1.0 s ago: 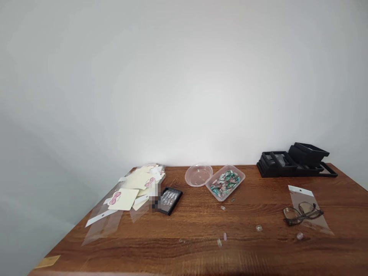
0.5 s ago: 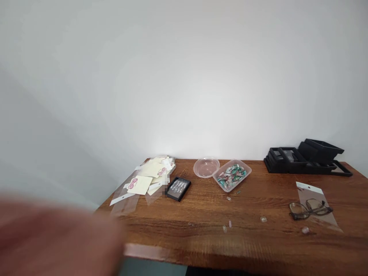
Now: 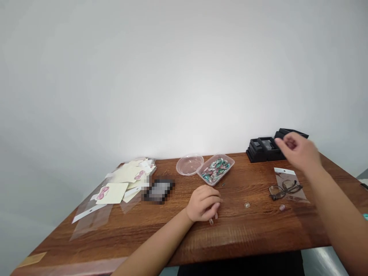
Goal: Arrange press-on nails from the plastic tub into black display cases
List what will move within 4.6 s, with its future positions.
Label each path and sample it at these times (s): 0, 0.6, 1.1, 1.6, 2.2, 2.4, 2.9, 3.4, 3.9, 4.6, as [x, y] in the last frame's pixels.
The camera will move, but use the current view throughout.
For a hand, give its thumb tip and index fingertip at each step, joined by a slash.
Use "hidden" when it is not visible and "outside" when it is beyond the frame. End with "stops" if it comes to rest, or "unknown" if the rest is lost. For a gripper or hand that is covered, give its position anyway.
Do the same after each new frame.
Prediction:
black hinged display case with clear film: [269, 144] [268, 146] [245, 131] [202, 156] [188, 137] [191, 143] [224, 135] [224, 148] [228, 141] [234, 150]
left hand: [219, 206]/[222, 204] [207, 191]/[212, 194] [204, 173]/[203, 143] unknown

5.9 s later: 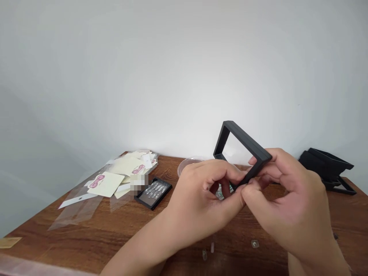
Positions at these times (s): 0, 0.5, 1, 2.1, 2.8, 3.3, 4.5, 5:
black hinged display case with clear film: [240, 154] [248, 158] [242, 165] [237, 172] [237, 170] [240, 175] [254, 184] [260, 177]
left hand: [249, 185]/[244, 190] [249, 189]/[249, 184] [243, 188]/[241, 189] [236, 198]/[226, 201] [238, 194]/[229, 197] [237, 197]/[231, 201] [218, 175]/[216, 182] [228, 175]/[230, 154]
right hand: [254, 182]/[249, 174] [256, 183]/[255, 184] [248, 178]/[255, 193] [244, 197]/[244, 200] [244, 190]/[241, 192] [242, 192]/[245, 195] [320, 183]/[312, 189] [305, 194]/[301, 196]

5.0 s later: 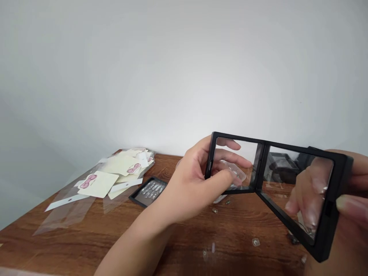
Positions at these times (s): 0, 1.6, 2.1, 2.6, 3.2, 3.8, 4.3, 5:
black hinged display case with clear film: [270, 176] [265, 173] [271, 196] [262, 190] [270, 172] [266, 187] [251, 233] [254, 192]
left hand: [234, 174]/[236, 152] [231, 157]/[221, 117] [250, 189]/[248, 159] [246, 174]/[233, 179] [246, 167]/[251, 168] [263, 199]/[244, 193] [240, 256]/[240, 246] [204, 266]/[217, 237]
right hand: [326, 195]/[318, 197] [321, 169]/[317, 182] [350, 150]/[342, 185] [311, 148]/[300, 162] [282, 137]/[282, 130] [270, 141]/[267, 140] [256, 200]/[254, 196] [266, 185]/[269, 181]

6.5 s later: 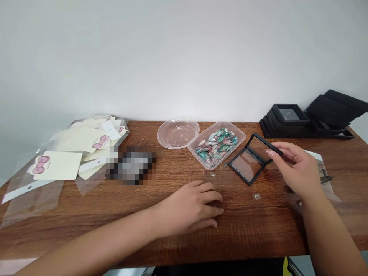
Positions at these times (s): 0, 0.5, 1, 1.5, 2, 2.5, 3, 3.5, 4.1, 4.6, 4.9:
black hinged display case with clear film: [254, 157] [254, 160] [254, 161] [255, 161] [255, 162] [255, 160] [255, 161] [256, 161] [263, 153] stops
left hand: [219, 225]/[223, 213] [208, 195]/[224, 190] [214, 190]/[214, 190] [211, 179]/[211, 178] [216, 182]/[212, 176] [215, 181]/[212, 177] [219, 187]/[220, 183] [213, 180]/[216, 168] [257, 236]/[263, 206] [240, 205]/[253, 200] [242, 209]/[256, 204]
right hand: [268, 152]/[270, 147] [269, 154]/[269, 148] [268, 154]/[268, 148] [269, 154]/[270, 148] [270, 154]/[270, 148] [270, 153]/[271, 147] [270, 153]/[270, 148] [272, 152]/[271, 146] [281, 147]/[282, 141] [280, 148]/[281, 142] [279, 148]/[278, 143]

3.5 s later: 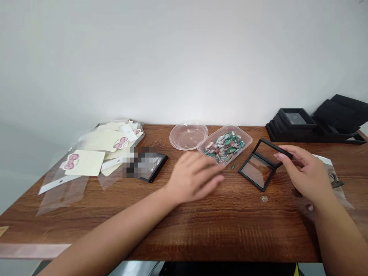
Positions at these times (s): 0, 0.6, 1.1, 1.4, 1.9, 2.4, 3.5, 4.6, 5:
black hinged display case with clear film: [263, 163] [270, 155] [269, 157] [269, 158] [267, 159] [267, 159] [266, 160] [264, 165] [266, 167]
left hand: [222, 179]/[224, 168] [265, 238]/[271, 208] [248, 206]/[260, 201] [250, 208]/[263, 204] [239, 168]/[237, 162] [244, 195]/[236, 169] [238, 184]/[237, 185] [223, 148]/[224, 148] [265, 229]/[261, 192]
right hand: [279, 155]/[278, 149] [288, 149]/[289, 144] [286, 151]/[287, 144] [285, 151]/[285, 146] [284, 151]/[284, 147] [282, 152]/[283, 147] [280, 152]/[280, 148] [280, 155]/[277, 150] [279, 154]/[275, 147]

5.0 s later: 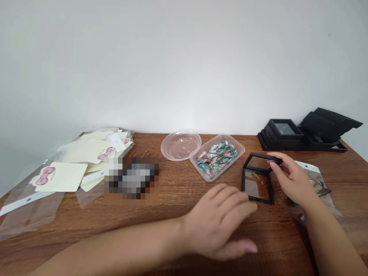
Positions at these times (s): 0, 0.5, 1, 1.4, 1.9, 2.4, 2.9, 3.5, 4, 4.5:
black hinged display case with clear film: [259, 176] [244, 199] [243, 192] stops
long translucent pink press-on nail: hidden hidden hidden hidden hidden hidden hidden hidden [252, 120] [261, 160]
left hand: [259, 245]/[254, 204] [239, 267]/[251, 231] [238, 242]/[250, 206] [231, 235]/[247, 205] [230, 237]/[247, 207] [235, 233]/[248, 208] [235, 228]/[248, 208] [235, 230]/[248, 208] [235, 234]/[248, 210] [235, 236]/[248, 211]
right hand: [271, 163]/[267, 156] [255, 181]/[246, 175] [254, 176]/[245, 171] [250, 178]/[243, 173] [266, 175]/[253, 161] [232, 147]/[229, 146] [226, 153]/[224, 153] [229, 146]/[228, 151] [257, 113]/[251, 126] [266, 149]/[266, 164]

